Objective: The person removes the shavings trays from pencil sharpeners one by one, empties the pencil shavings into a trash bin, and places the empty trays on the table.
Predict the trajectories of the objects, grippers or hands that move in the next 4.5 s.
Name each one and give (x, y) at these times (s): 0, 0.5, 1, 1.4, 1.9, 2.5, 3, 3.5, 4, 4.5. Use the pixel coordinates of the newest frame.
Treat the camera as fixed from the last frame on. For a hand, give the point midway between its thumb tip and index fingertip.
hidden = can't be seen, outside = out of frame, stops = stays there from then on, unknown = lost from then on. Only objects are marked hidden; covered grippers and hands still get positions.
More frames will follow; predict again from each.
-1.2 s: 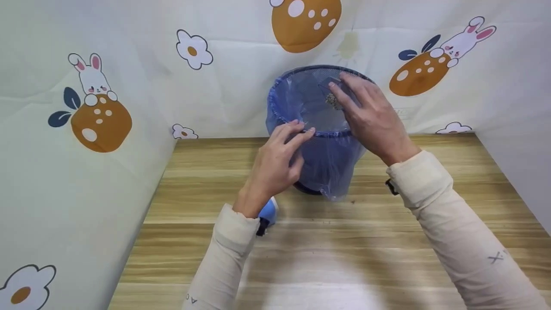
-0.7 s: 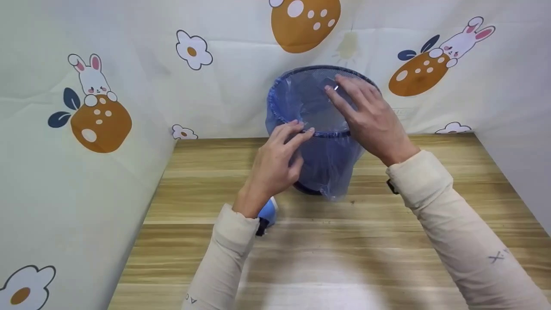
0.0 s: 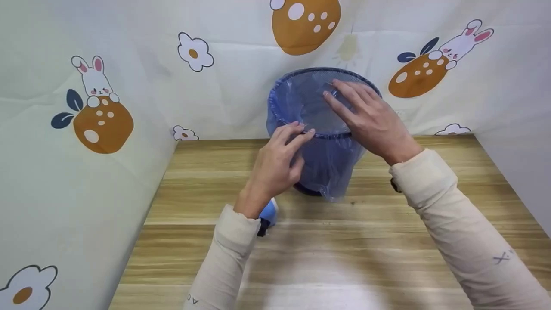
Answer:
clear plastic shavings tray: (336, 96) (344, 98) (350, 102) (362, 110) (369, 126) (375, 146) (384, 151) (383, 155) (375, 162) (373, 167)
right hand: (331, 106) (340, 102) (354, 110) (366, 118) (375, 136) (380, 154) (390, 159) (386, 163) (379, 169) (376, 173)

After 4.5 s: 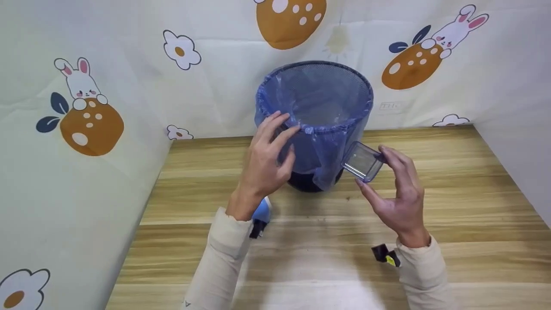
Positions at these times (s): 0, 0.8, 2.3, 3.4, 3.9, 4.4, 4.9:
clear plastic shavings tray: (362, 162) (357, 166) (332, 189) (322, 203) (322, 209) stops
left hand: (292, 139) (279, 148) (264, 202) (260, 203) stops
right hand: (366, 168) (361, 171) (335, 194) (324, 205) (324, 208) (324, 211) (327, 214)

